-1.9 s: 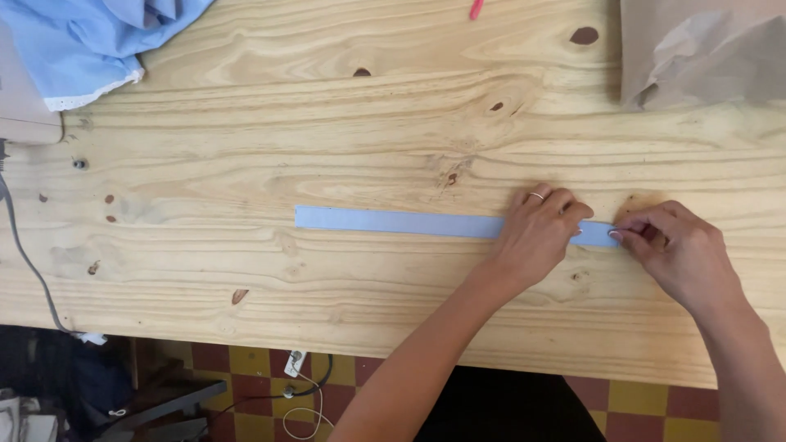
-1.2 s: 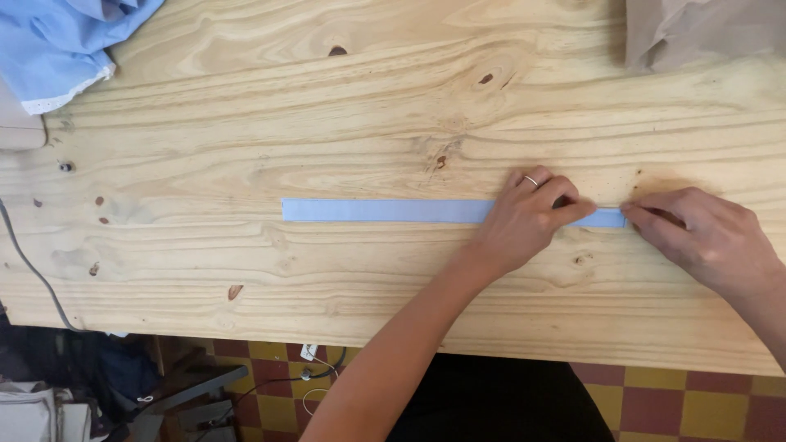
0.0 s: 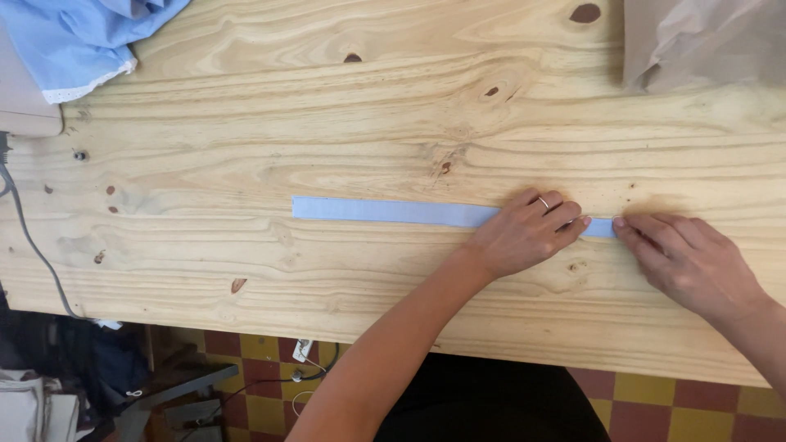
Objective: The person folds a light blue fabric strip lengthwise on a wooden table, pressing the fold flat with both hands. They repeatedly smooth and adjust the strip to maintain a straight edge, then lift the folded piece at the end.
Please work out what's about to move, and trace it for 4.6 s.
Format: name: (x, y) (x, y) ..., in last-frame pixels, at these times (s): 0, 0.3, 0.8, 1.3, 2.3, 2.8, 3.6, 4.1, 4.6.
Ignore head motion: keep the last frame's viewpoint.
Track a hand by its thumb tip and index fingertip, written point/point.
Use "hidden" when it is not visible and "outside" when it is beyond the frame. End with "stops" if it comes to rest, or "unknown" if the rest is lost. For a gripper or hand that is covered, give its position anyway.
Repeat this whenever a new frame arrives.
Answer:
light blue fabric strip: (453, 215) (456, 214) (456, 212) (459, 213) (450, 210) (445, 212) (466, 213) (467, 219) (511, 226)
left hand: (577, 221)/(582, 219) (580, 221)/(584, 218) (575, 223)/(583, 218) (584, 222)/(581, 218) (531, 226)/(549, 216) (535, 223)/(551, 214) (566, 226)/(601, 210) (542, 233)/(551, 229) (488, 224)/(501, 217)
right hand: (647, 238)/(620, 224) (632, 244)/(618, 220) (627, 258)/(613, 219) (608, 278)/(603, 221) (605, 279)/(614, 218) (605, 278)/(614, 219) (606, 269)/(612, 214) (578, 281)/(572, 222) (564, 271)/(554, 220)

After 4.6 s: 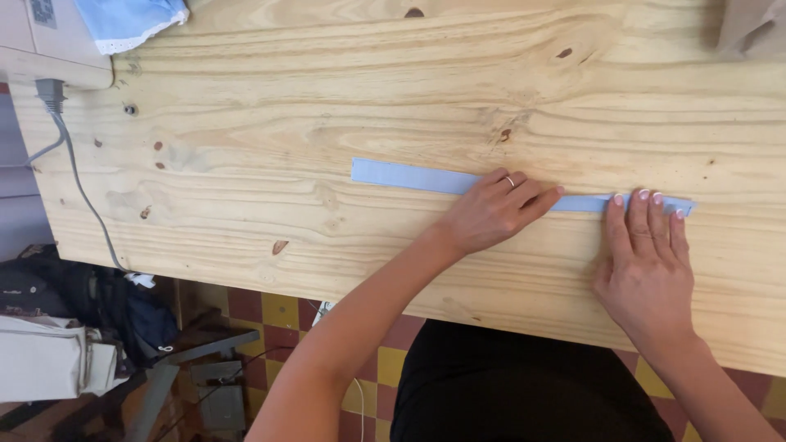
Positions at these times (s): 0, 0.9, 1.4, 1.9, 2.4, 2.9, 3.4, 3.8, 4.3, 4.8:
light blue fabric strip: (567, 203) (467, 186) (467, 185) (534, 198) (550, 201) (546, 204) (552, 201) (540, 201) (513, 197) (529, 196)
left hand: (543, 199)/(560, 191) (557, 202)/(565, 199) (568, 200)/(584, 190) (509, 187)/(537, 173) (516, 194)/(544, 191) (521, 196)/(555, 192) (517, 192)/(548, 190) (515, 191)/(541, 188) (483, 182)/(510, 182) (494, 192)/(507, 185)
right hand: (619, 252)/(616, 198) (614, 241)/(590, 194) (617, 262)/(625, 196) (569, 258)/(569, 196) (571, 244)/(571, 194) (570, 239)/(570, 192) (574, 235)/(579, 193) (566, 254)/(560, 192) (533, 245)/(531, 188) (527, 238)/(521, 186)

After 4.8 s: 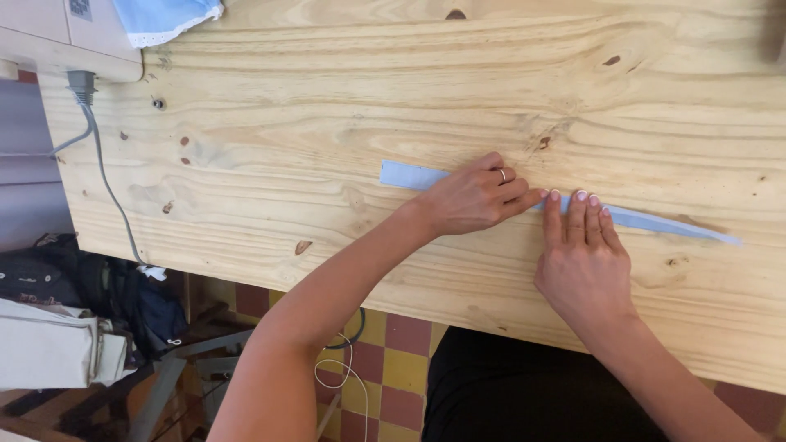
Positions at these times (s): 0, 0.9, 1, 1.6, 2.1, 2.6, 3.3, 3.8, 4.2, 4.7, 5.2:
light blue fabric strip: (564, 204) (547, 200) (551, 201) (538, 202) (539, 200) (584, 214) (552, 204) (547, 204) (550, 205) (536, 199) (514, 200)
left hand: (528, 199)/(542, 192) (510, 192)/(525, 188) (505, 191)/(532, 186) (480, 189)/(510, 191) (475, 186)/(506, 187) (477, 190)/(509, 186) (436, 175)/(466, 178) (435, 172)/(468, 173) (436, 175)/(471, 172) (437, 175)/(475, 170) (403, 156)/(427, 163)
right hand: (557, 247)/(555, 194) (564, 249)/(564, 200) (564, 262)/(569, 200) (534, 248)/(530, 190) (540, 248)/(523, 189) (531, 240)/(536, 187) (505, 244)/(499, 183) (497, 238)/(484, 178) (495, 234)/(506, 180) (464, 246)/(472, 178) (464, 228)/(459, 169)

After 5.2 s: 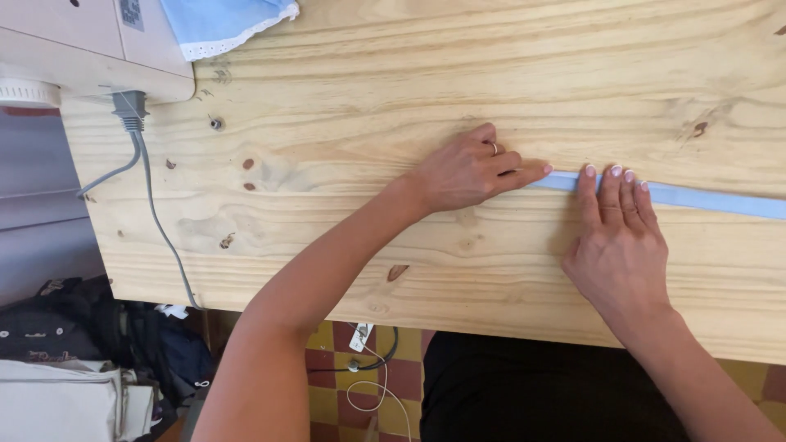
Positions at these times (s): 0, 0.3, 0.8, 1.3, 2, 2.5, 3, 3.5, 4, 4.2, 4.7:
light blue fabric strip: (675, 196) (671, 202) (677, 202) (663, 191) (665, 198) (666, 196) (643, 195) (638, 194) (648, 196) stops
left hand: (511, 159)/(550, 165) (512, 165)/(552, 165) (511, 168)/(552, 164) (509, 165)/(543, 161) (494, 162)/(530, 162) (491, 161)/(531, 159) (470, 153)/(507, 154) (472, 155)/(477, 159) (518, 206)/(520, 155) (516, 206)/(511, 159) (507, 194)/(496, 158)
right hand: (593, 233)/(591, 168) (582, 226)/(563, 169) (592, 225)/(579, 168) (552, 236)/(555, 167) (550, 230)/(548, 164) (544, 226)/(560, 164) (541, 230)/(520, 165) (547, 226)/(518, 164) (540, 220)/(521, 165) (540, 222)/(520, 167) (538, 216)/(517, 166)

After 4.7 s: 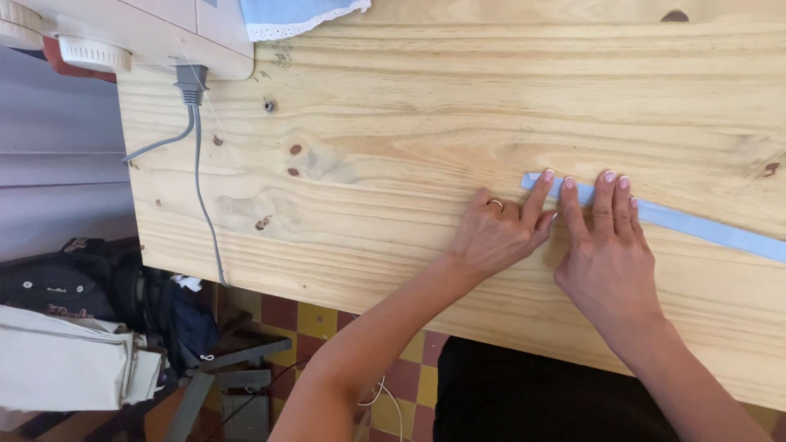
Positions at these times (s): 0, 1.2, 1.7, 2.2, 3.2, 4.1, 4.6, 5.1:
light blue fabric strip: (706, 228) (707, 226) (716, 232) (544, 194) (711, 239) (643, 152) (647, 210) (691, 251)
left hand: (553, 211)/(547, 173) (533, 175)/(521, 184) (537, 175)/(523, 181) (535, 175)/(519, 169) (621, 189)/(621, 175) outside (595, 248)/(602, 238) (521, 219)/(512, 211)
right hand: (581, 237)/(568, 183) (583, 240)/(568, 180) (597, 221)/(566, 180) (617, 219)/(543, 182) outside (677, 226)/(628, 176) (737, 274)/(781, 222) outside

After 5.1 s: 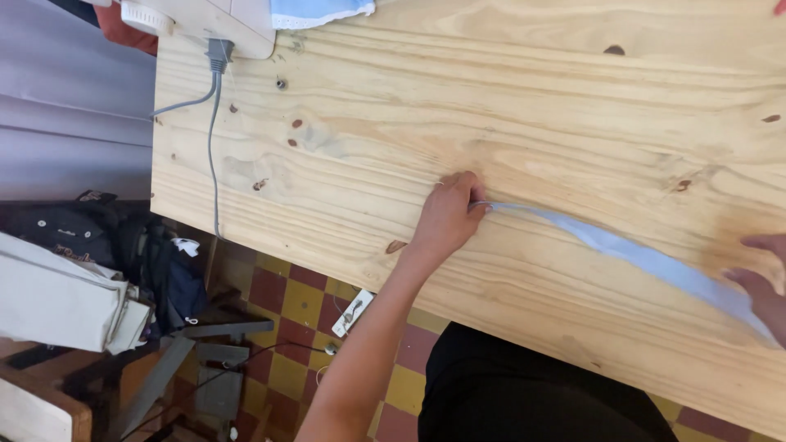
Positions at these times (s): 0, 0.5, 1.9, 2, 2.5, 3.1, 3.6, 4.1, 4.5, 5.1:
light blue fabric strip: (620, 247) (625, 253) (579, 227) (579, 226) (593, 232) (596, 235) (600, 235) (603, 236) (622, 242) (659, 259)
left hand: (484, 207)/(477, 198) (470, 225)/(472, 217) (460, 159)/(453, 168) (459, 161)/(452, 169) (462, 203)/(479, 174) (462, 188)/(461, 167) (466, 174)/(461, 177) (467, 169)/(456, 170) (468, 167)/(448, 158) (463, 168)/(477, 170)
right hand: (722, 264)/(730, 243) (508, 220)/(504, 217) (499, 184)/(478, 191) (501, 185)/(477, 189) (508, 197)/(490, 191) (506, 196)/(483, 183) (504, 195)/(481, 182) (504, 197)/(482, 180) (522, 205)/(481, 178) (519, 203)/(482, 182)

